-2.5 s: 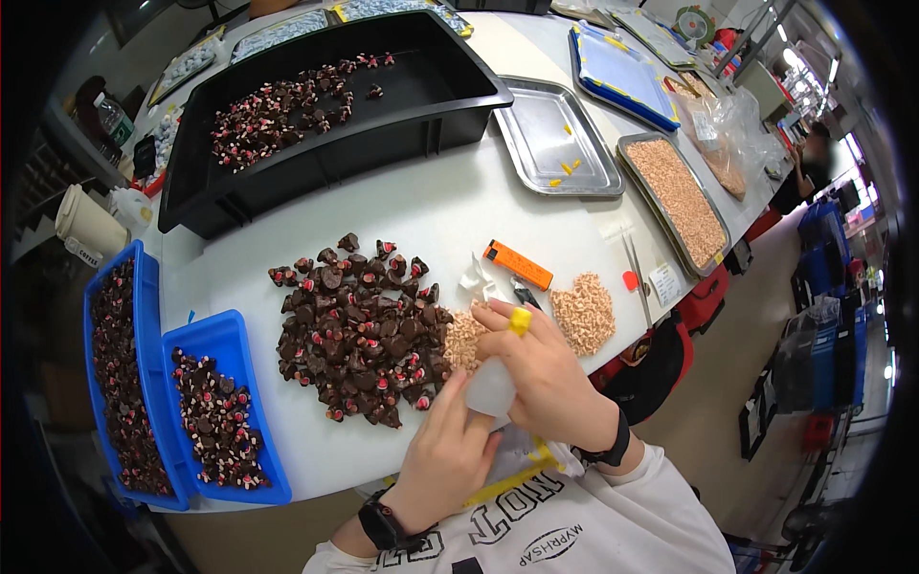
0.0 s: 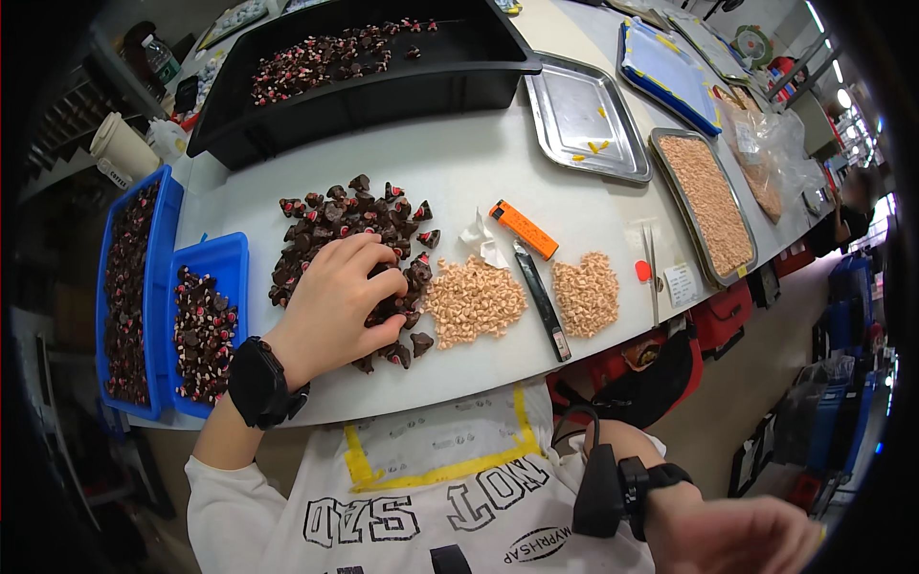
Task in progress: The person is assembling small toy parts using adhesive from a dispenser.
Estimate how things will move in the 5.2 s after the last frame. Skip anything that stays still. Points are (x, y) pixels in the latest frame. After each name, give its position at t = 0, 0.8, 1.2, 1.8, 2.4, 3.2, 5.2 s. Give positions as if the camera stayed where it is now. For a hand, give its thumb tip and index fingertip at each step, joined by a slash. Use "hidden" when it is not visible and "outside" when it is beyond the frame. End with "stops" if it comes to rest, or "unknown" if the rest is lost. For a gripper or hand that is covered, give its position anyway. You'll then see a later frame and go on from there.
translucent glue bottle with yellow nozzle: hidden (563, 404) (540, 399) (420, 417) (432, 428) (468, 418) hidden
left hand: (399, 317)/(396, 294) (422, 317)/(440, 279) (402, 300)/(414, 281) (402, 304)/(420, 284) (402, 305)/(412, 289) (410, 303)/(414, 290) (500, 374)/(412, 281)

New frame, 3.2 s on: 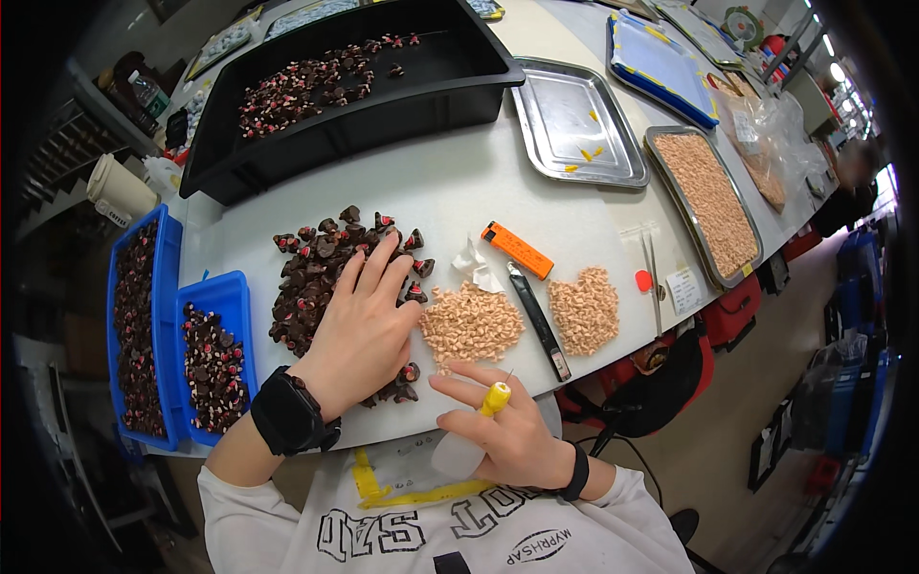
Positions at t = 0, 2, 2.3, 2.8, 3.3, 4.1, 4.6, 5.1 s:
translucent glue bottle with yellow nozzle: (465, 442) hidden (777, 462) (753, 447) (746, 432) (718, 414) (714, 456) (590, 446)
pile of small beige toy parts: (471, 324) (471, 324) (471, 324) (471, 324) (471, 324) (477, 321) (494, 323) (500, 324)
left hand: (402, 333)/(404, 321) (490, 401)/(401, 313) (496, 415)/(403, 322) (477, 393)/(405, 311) (480, 390)/(411, 311) (499, 342)/(430, 278) (527, 371)/(465, 293) (558, 380)/(479, 302)

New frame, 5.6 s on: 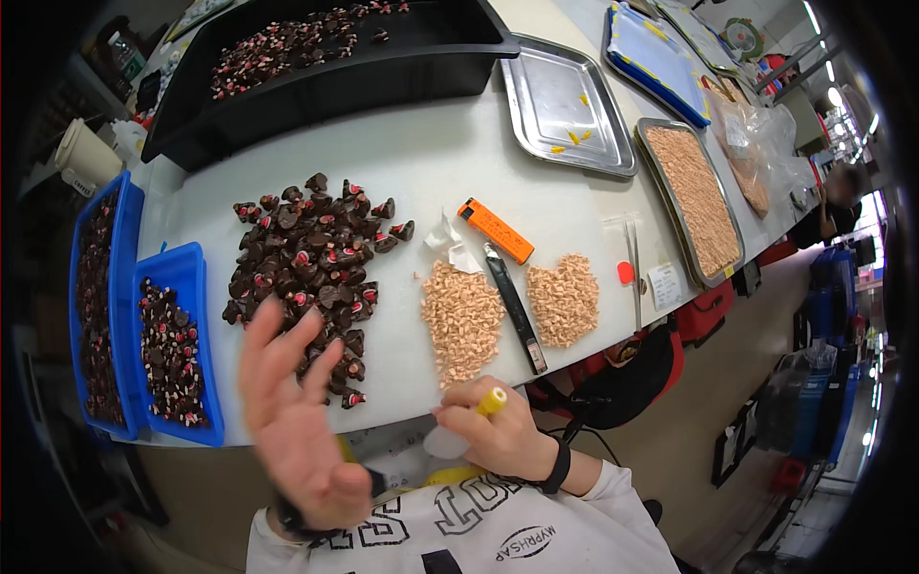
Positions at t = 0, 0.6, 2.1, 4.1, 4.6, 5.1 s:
translucent glue bottle with yellow nozzle: (457, 433) (491, 454) (469, 466) (508, 474) (465, 400) (414, 404)
brown cone toy figure with red mark: (352, 399) (351, 396) (371, 427) (350, 420) (388, 453) hidden
left hand: (353, 483)/(275, 334) (353, 408)/(338, 384) (364, 449)/(370, 406) (346, 446)/(343, 405) (374, 461)/(375, 427) (379, 456)/(387, 394)
right hand: (453, 420)/(449, 416) (437, 444)/(471, 427) (477, 487)/(414, 435) (486, 481)/(463, 443) (476, 397)/(461, 373) (391, 445)/(388, 423)

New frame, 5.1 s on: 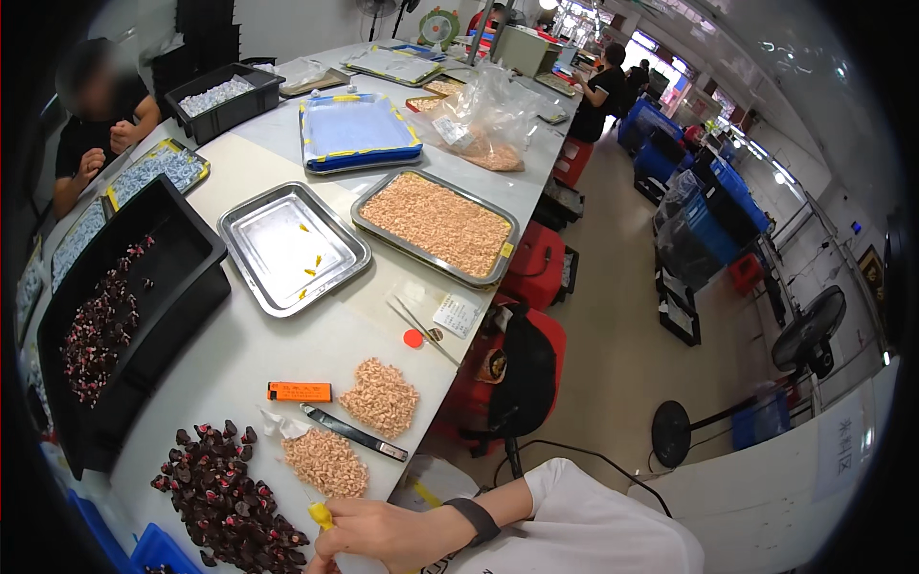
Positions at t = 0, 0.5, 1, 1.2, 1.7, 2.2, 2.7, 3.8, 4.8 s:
translucent glue bottle with yellow nozzle: (333, 537) (333, 540) (345, 546) (345, 545) (381, 546) (386, 559) (416, 552) (443, 404) (395, 559)
brown cone toy figure with red mark: hidden hidden hidden hidden (325, 562) (344, 557) (336, 559) (336, 558) (357, 561)
left hand: outside/(336, 540) outside/(338, 540) outside/(343, 539) outside/(346, 538) (333, 568)/(303, 551) (356, 568)/(325, 546) (358, 564)/(322, 540) (350, 565)/(311, 532) (378, 569)/(347, 552)
right hand: (348, 569)/(326, 557) (345, 560)/(324, 555) (349, 555)/(328, 546) (349, 551)/(326, 541) (369, 546)/(354, 541) (367, 559)/(358, 554) (393, 536)/(386, 534) (428, 402)/(429, 393) (376, 564)/(367, 559)

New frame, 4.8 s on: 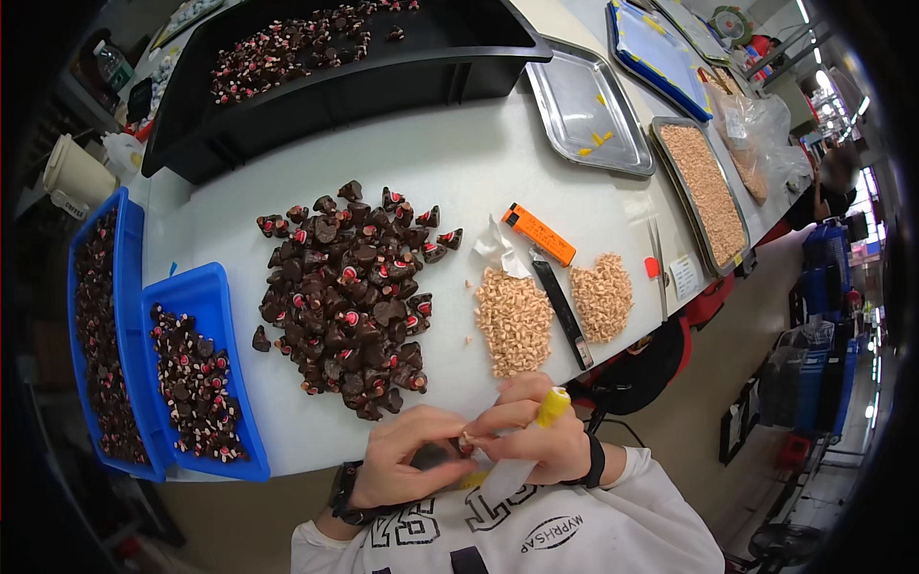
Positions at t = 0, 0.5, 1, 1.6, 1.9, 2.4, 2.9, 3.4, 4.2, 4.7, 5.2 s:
translucent glue bottle with yellow nozzle: (514, 466) (501, 466) (493, 463) (513, 463) (497, 452) (501, 441) (565, 473) (555, 469) (566, 462) (549, 480) (549, 472)
brown cone toy figure with red mark: (464, 443) (450, 435) (453, 437) (452, 435) (454, 421) (462, 427) hidden hidden hidden hidden hidden
brown cone toy figure with red mark: (261, 340) (261, 340) (261, 340) (261, 340) (261, 340) (261, 340) (261, 340) (278, 361) (323, 379) (451, 424) (452, 449)
left hand: (470, 462)/(465, 429) (458, 448)/(435, 439) (462, 445)/(443, 446) (472, 447)/(439, 420) (475, 440)/(457, 402) (475, 431)/(461, 405) (264, 425)/(245, 382) (293, 384)/(279, 351) (329, 383)/(316, 359) (453, 448)/(452, 410) (440, 457)/(445, 435)
right hand: (481, 458)/(488, 451) (463, 461)/(473, 459) (460, 468)/(464, 457) (465, 455)/(489, 451) (469, 446)/(479, 438) (480, 437)/(486, 423) (522, 461)/(554, 445) (516, 453)/(533, 446) (507, 475)/(556, 434) (518, 524)/(488, 461) (575, 495)/(490, 451)

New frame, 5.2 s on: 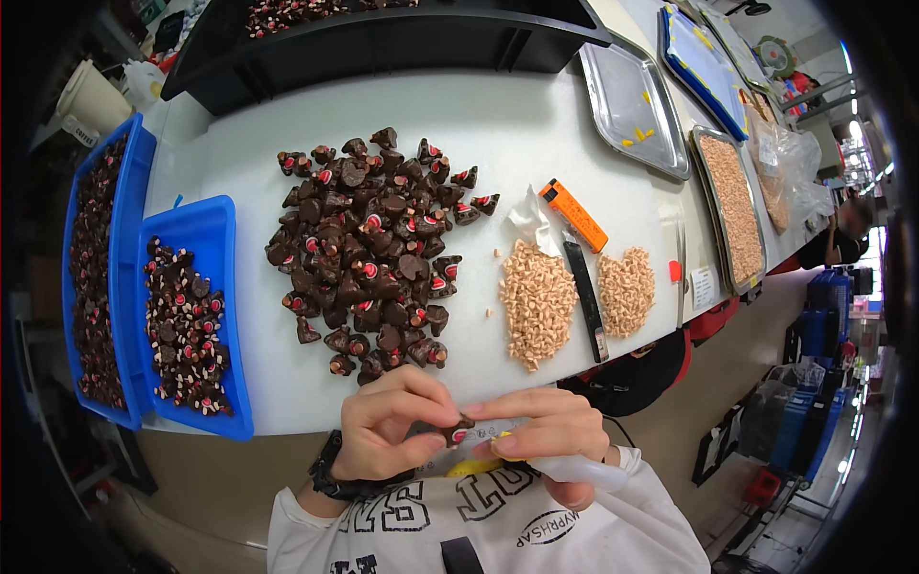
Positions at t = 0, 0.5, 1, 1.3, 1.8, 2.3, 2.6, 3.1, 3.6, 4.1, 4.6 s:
translucent glue bottle with yellow nozzle: (563, 466) (531, 468) (545, 479) (555, 470) (562, 459) stops
brown cone toy figure with red mark: (458, 430) (463, 405) (448, 409) (451, 411) (457, 422) stops
left hand: (441, 438)/(451, 414) (449, 438)/(447, 390) (441, 432)/(440, 386) (443, 434)/(445, 386) (446, 442)/(454, 395) (444, 442)/(455, 394) (445, 443)/(460, 396) (444, 445)/(462, 397) (443, 443)/(454, 396) stops
right hand: (588, 493)/(500, 437) (521, 500)/(470, 415) (522, 516)/(490, 438) (558, 513)/(504, 435) (576, 473)/(496, 427) (567, 473)/(495, 432) stops

